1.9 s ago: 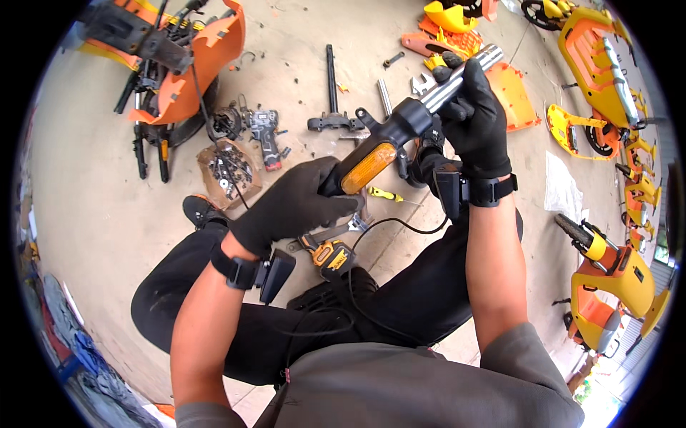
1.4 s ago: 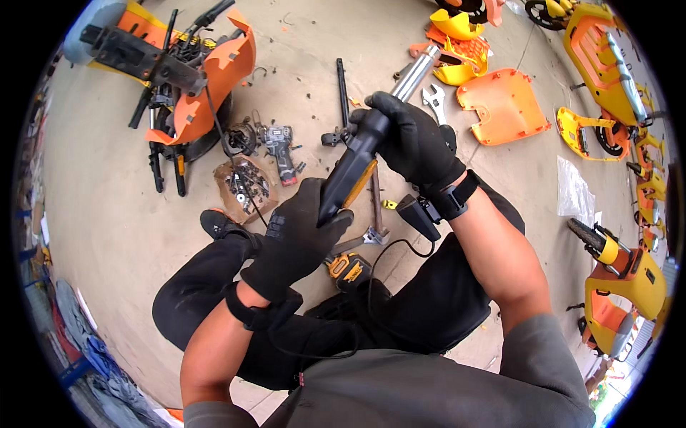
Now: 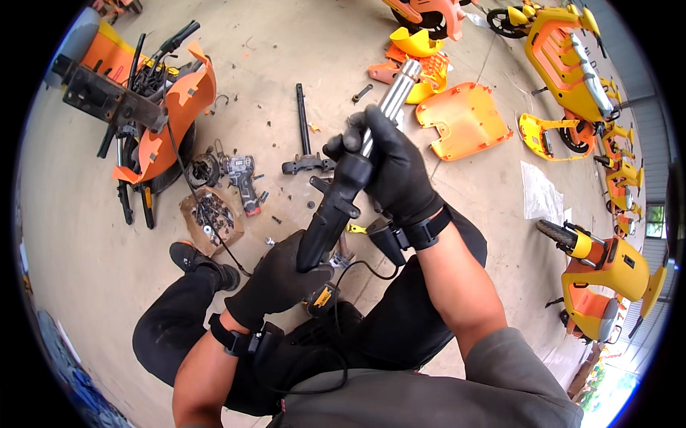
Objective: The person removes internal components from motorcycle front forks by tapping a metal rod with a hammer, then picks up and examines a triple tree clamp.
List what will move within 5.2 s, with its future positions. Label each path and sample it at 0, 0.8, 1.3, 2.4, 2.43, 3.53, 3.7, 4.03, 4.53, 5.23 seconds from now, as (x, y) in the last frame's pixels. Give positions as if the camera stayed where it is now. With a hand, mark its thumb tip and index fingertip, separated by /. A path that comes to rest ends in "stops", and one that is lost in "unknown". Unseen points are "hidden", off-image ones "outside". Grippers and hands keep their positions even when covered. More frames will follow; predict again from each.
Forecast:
black and chrome fork leg with amber reflector: (352, 177) (339, 169) (357, 180) (377, 173) (378, 174) (354, 193) (361, 200) (362, 177) (298, 187) (301, 200)
black and chrome fork leg with amber reflector: (349, 152) (349, 152) (349, 152) (349, 152) (349, 152) (349, 152) (349, 152) (349, 152) (349, 152) (364, 159)
left hand: (325, 272)/(319, 252) (299, 245)/(290, 226) (324, 280)/(323, 267) (323, 269)/(317, 247) (324, 270)/(318, 249) (310, 256)/(309, 242) (314, 264)/(318, 246) (324, 251)/(318, 240) (307, 231)/(300, 238) (318, 244)/(304, 241)
right hand: (376, 110)/(352, 125) (366, 125)/(345, 127) (389, 109)/(373, 104) (442, 78)/(442, 96) (444, 77)/(443, 93) (426, 94)/(431, 126) (446, 99)/(448, 140) (420, 87)/(403, 100) (392, 135)/(394, 137) (380, 188)/(393, 194)

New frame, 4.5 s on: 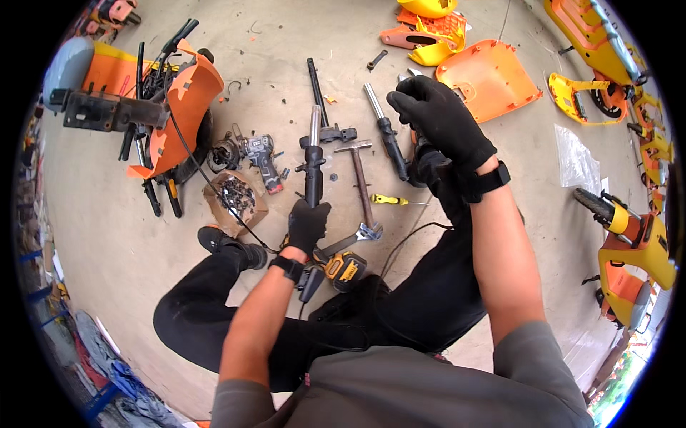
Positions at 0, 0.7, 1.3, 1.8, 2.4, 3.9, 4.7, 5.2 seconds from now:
black and chrome fork leg with amber reflector: (314, 160) (325, 173) (328, 182) (322, 174) (311, 177) stops
black and chrome fork leg with amber reflector: (386, 128) (385, 127) (392, 130) (382, 120) (311, 153) (224, 197) (210, 198) (211, 196)
left hand: (327, 204)/(320, 212) (344, 217)/(330, 214) (344, 222)/(329, 225) (338, 202)/(329, 205) (164, 129)/(195, 76) (95, 155)/(102, 183) (93, 149)/(97, 178) (98, 148)/(102, 178)
right hand: (395, 95)/(401, 98) (404, 155)/(418, 160) (388, 148)/(404, 141) (370, 136)/(372, 141) (306, 209)/(297, 168) (329, 246)/(333, 214) (326, 245)/(322, 233) (324, 243)/(318, 205)

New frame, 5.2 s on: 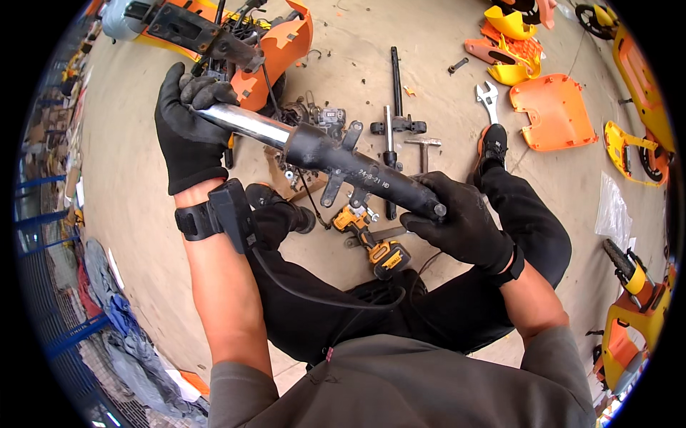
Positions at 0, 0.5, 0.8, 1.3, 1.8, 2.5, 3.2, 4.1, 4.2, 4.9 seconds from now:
black and chrome fork leg with amber reflector: (313, 148) (310, 148) (291, 155) (311, 143) (317, 154) (333, 148) (397, 134) (444, 148) (449, 151) (445, 161)
left hand: (180, 67)/(178, 100) (190, 59)/(182, 95) (164, 57)/(162, 99) (186, 59)/(182, 91) (198, 55)/(190, 87) (233, 78)/(234, 69) (313, 87)/(324, 86) (400, 174)/(382, 170) (402, 161)/(384, 156) (392, 151)/(389, 152)
right hand: (409, 223)/(414, 186) (400, 231)/(409, 201) (397, 245)/(386, 245) (420, 200)/(415, 214) (419, 209)/(405, 234) (394, 213)/(402, 177) (414, 185)/(411, 196) (440, 178)/(439, 185) (443, 183)/(445, 190) (437, 159)/(444, 165)

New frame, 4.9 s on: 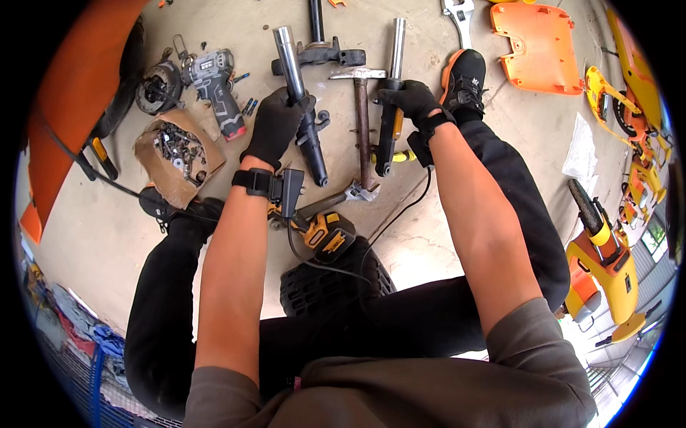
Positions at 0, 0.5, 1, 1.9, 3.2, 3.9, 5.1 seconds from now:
black and chrome fork leg with amber reflector: (300, 107) (275, 155) (291, 170) (282, 197) (264, 186) (261, 180) (287, 154)
black and chrome fork leg with amber reflector: (392, 94) (394, 110) (362, 135) (363, 124) (357, 122) (358, 130) (344, 121)
left hand: (310, 99)/(307, 98) (298, 141)/(285, 126) (301, 158)/(295, 138) (295, 177)/(283, 160) (289, 165)/(275, 140) (301, 157)/(278, 134) (300, 144)/(292, 129)
right hand: (380, 94)/(390, 99) (367, 135)/(377, 104) (341, 156)/(349, 123) (345, 147)/(351, 115) (340, 146)/(345, 115) (334, 147)/(343, 118) (323, 146)/(333, 134)

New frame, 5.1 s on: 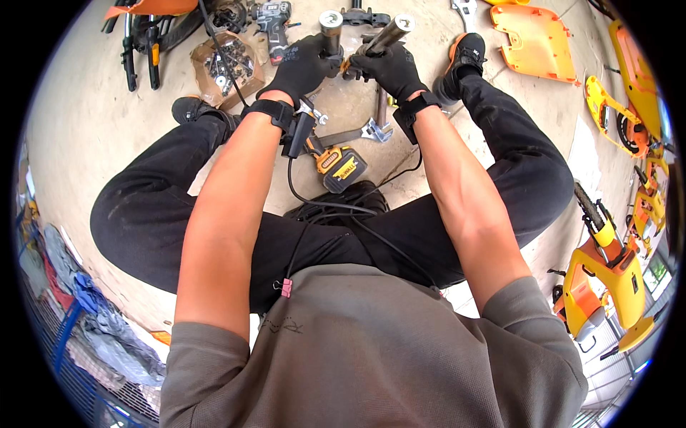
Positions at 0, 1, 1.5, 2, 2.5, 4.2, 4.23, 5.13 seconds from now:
black and chrome fork leg with amber reflector: (331, 45) (337, 47) (333, 51) (338, 53) (336, 57) (326, 88) (327, 87) (336, 80)
black and chrome fork leg with amber reflector: (373, 46) (377, 48) (372, 52) (374, 54) (371, 56) (393, 104) stops
black triple tree clamp with steering stem: (357, 16) (357, 16) (357, 16) (357, 16) (357, 16) (355, 16) (356, 15) outside
left hand: (337, 58)/(333, 50) (343, 62)/(337, 51) (339, 66)/(332, 59) (343, 64)/(339, 52) (344, 68)/(339, 54) (337, 77)/(325, 87) (338, 76)/(325, 86) outside
right hand: (355, 60)/(363, 57) (354, 64)/(363, 64) (351, 66)/(363, 54) (361, 68)/(368, 54) (356, 69)/(366, 56) (365, 20)/(374, 38) (364, 20)/(374, 37) outside/(435, 20)

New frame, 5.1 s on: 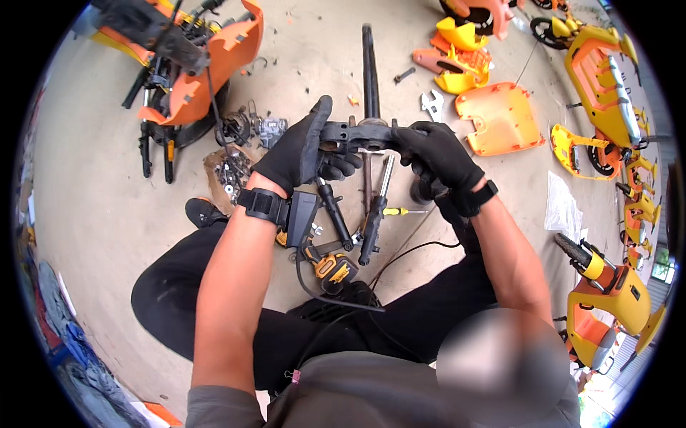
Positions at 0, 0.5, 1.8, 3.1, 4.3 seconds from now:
black triple tree clamp with steering stem: (371, 134) (383, 87) (427, 131) (441, 157) (403, 115)
left hand: (329, 97)/(358, 136) (348, 114)/(363, 109) (429, 211)/(440, 188) (464, 253)/(472, 217) (361, 169)/(387, 147)
right hand: (396, 130)/(401, 149) (459, 88)/(417, 90) (411, 92)/(390, 100) (411, 117)/(369, 120) (447, 100)/(432, 101)

